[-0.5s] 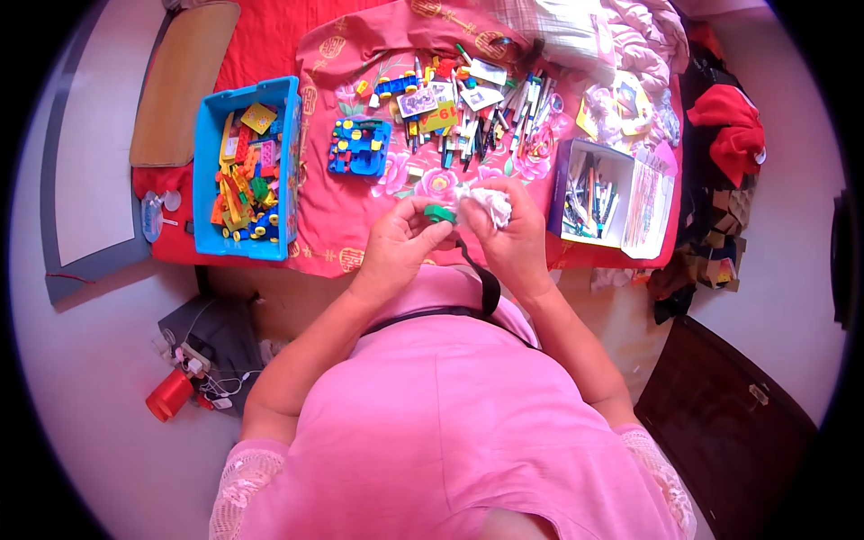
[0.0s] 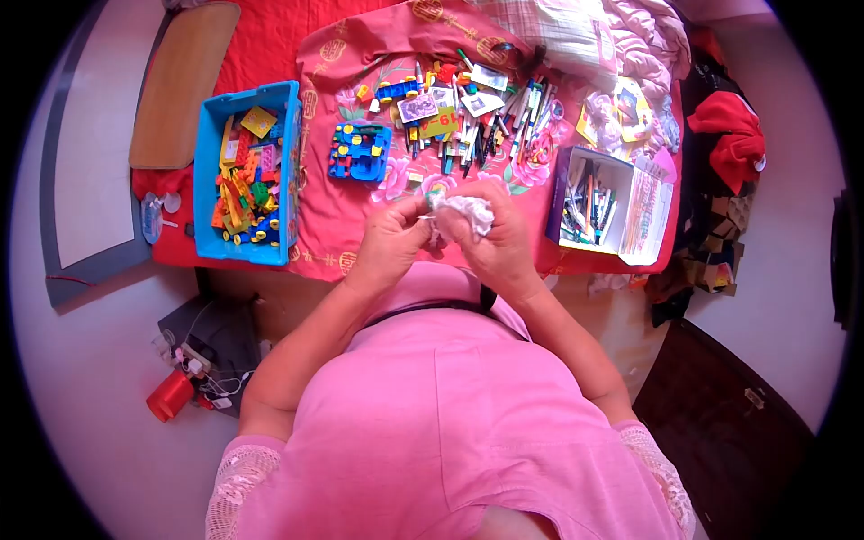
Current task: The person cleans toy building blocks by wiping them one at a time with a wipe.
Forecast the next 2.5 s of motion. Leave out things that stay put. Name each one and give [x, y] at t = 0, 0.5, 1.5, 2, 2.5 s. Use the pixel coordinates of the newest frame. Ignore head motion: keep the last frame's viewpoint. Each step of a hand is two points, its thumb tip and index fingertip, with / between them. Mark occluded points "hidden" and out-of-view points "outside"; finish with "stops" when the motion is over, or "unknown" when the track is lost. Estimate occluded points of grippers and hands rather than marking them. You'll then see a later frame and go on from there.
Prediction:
small green building block: [435, 202] [414, 205] [377, 210] hidden hidden
crumpled white wipe: [467, 212] [453, 205] [431, 211] [445, 215] [450, 233]
left hand: [436, 213]/[445, 214] [434, 218]/[446, 217] [364, 215]/[379, 208] [256, 216]/[256, 216] [351, 123]/[343, 110]
right hand: [446, 217]/[456, 202] [434, 208]/[442, 195] [415, 217]/[425, 212] [433, 216]/[442, 218] [441, 234]/[446, 237]

